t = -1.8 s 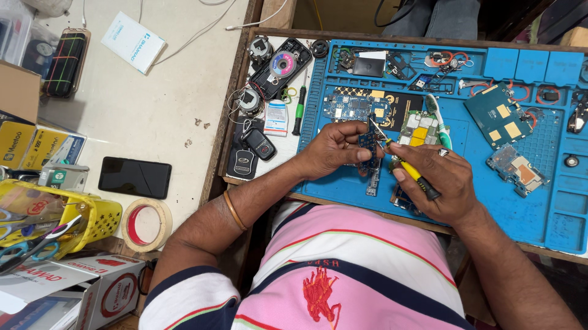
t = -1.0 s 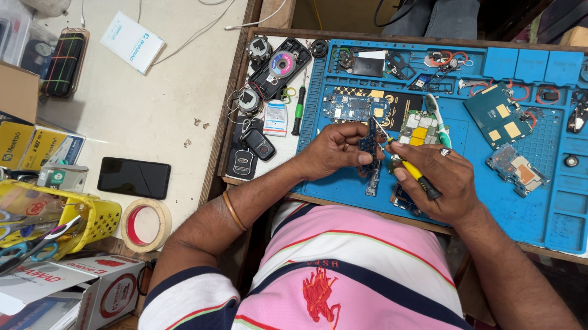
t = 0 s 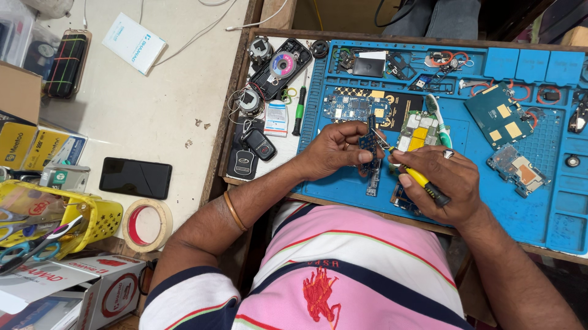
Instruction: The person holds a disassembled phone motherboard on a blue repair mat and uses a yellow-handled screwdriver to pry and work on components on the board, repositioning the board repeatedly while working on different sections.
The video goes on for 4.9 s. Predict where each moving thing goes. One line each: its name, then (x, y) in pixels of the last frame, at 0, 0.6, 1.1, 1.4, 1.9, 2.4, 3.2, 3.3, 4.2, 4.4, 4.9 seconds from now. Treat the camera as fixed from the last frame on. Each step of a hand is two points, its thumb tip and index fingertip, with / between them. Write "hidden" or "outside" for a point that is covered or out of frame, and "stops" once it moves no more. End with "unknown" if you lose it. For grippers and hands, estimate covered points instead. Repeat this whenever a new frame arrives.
yellow-handled screwdriver: (409, 169) (409, 169) (409, 169) (411, 171) (411, 168) (406, 170) (403, 171) (406, 169) (417, 175) (412, 172) (412, 153)
left hand: (368, 156)/(381, 138) (369, 156)/(381, 137) (370, 159)/(384, 124) (370, 159)/(384, 124) (364, 147)/(384, 123) (359, 135)/(385, 123) (358, 129)/(384, 122) (361, 137)/(382, 118) (370, 170)/(370, 136) (370, 170)/(367, 137) (373, 173)/(368, 138)
right hand: (402, 176)/(399, 155) (403, 175)/(399, 155) (404, 175)/(400, 157) (405, 177)/(400, 160) (404, 174)/(399, 157) (401, 176)/(395, 158) (397, 176)/(391, 159) (399, 174)/(393, 156) (405, 180)/(395, 168) (404, 178)/(395, 168) (388, 173)/(395, 147)

